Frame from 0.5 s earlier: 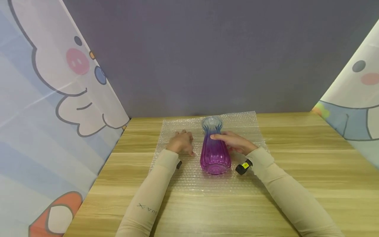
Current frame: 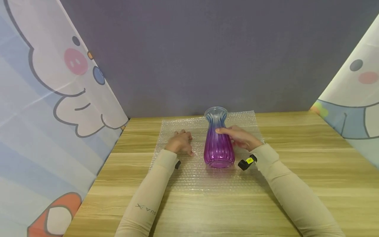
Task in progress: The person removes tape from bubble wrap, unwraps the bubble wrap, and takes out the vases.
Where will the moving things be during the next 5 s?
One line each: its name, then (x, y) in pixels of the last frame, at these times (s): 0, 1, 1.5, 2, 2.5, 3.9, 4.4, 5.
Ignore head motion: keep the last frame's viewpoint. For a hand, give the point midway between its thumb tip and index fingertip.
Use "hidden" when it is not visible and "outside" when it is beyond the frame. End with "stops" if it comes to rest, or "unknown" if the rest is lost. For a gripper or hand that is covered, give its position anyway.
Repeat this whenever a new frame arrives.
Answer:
purple and blue glass vase: (219, 141) (224, 131) (226, 128) (229, 125) (232, 123) (242, 117) (246, 115) (251, 113)
right hand: (218, 135) (226, 125) (229, 121) (232, 117) (235, 115) (243, 111) (247, 111) (251, 110)

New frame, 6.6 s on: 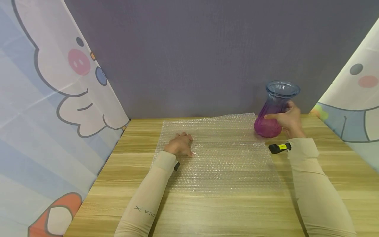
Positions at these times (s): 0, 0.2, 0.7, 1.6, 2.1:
purple and blue glass vase: (274, 111) (277, 111) (282, 112) stops
right hand: (272, 109) (275, 109) (280, 109) (281, 112) (285, 109)

